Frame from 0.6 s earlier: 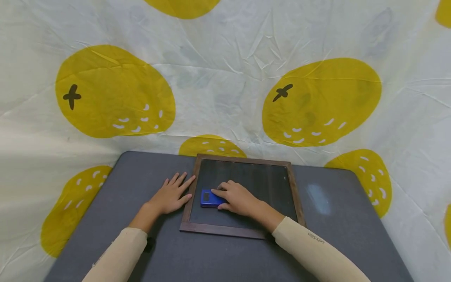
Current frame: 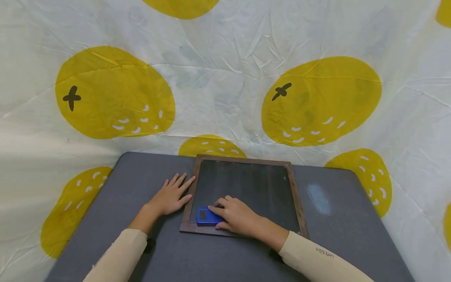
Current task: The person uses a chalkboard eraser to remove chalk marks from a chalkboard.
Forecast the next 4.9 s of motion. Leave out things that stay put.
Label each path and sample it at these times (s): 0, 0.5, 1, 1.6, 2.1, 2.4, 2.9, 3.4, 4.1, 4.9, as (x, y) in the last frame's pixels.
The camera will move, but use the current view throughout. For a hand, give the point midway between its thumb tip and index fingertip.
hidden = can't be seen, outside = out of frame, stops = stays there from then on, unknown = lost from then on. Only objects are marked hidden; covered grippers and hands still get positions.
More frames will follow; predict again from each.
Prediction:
blue chalkboard eraser: (210, 217) (211, 201) (212, 178) (215, 164) (221, 164) (223, 167) (224, 180) (228, 191) (257, 197) (275, 196)
right hand: (215, 218) (217, 202) (218, 178) (220, 164) (227, 165) (229, 167) (230, 181) (235, 192) (265, 198) (283, 198)

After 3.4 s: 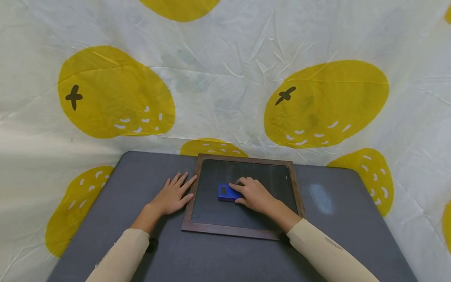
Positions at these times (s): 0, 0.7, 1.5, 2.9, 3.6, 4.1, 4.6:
blue chalkboard eraser: (229, 193) (257, 198) (276, 198) (293, 180) (319, 182) (322, 190) (321, 191)
right hand: (236, 194) (266, 199) (284, 200) (301, 184) (327, 184) (332, 194) (331, 196)

